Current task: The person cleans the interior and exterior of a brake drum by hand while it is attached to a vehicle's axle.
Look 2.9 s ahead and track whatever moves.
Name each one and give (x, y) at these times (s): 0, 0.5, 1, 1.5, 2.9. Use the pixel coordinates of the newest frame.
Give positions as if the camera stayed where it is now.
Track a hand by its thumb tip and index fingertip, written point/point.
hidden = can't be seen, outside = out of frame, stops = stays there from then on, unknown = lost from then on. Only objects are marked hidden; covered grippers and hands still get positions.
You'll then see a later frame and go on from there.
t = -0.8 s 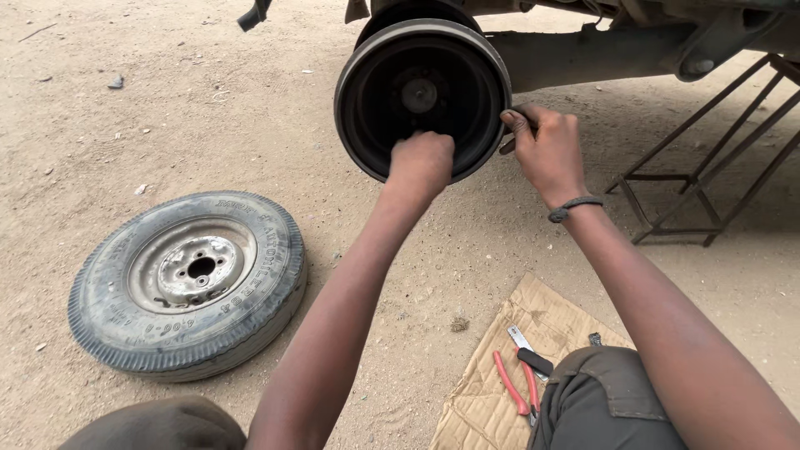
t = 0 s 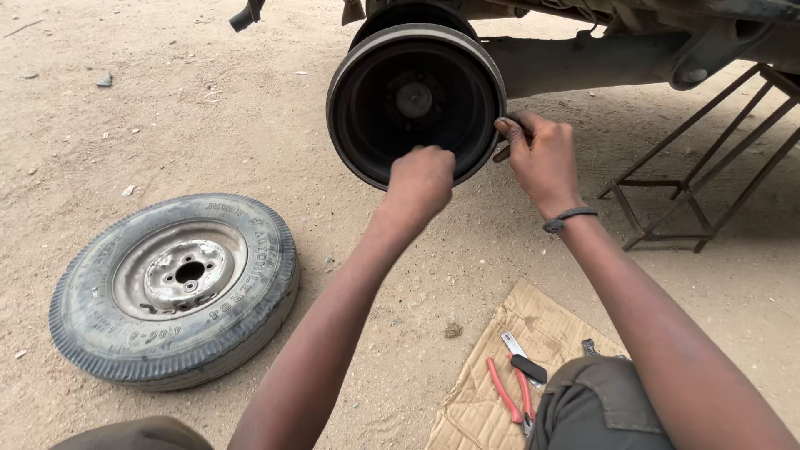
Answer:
left hand: (430, 176)/(438, 178) (431, 177)/(440, 180) (440, 171)/(443, 171) (457, 164)/(459, 158) (428, 197)/(462, 143)

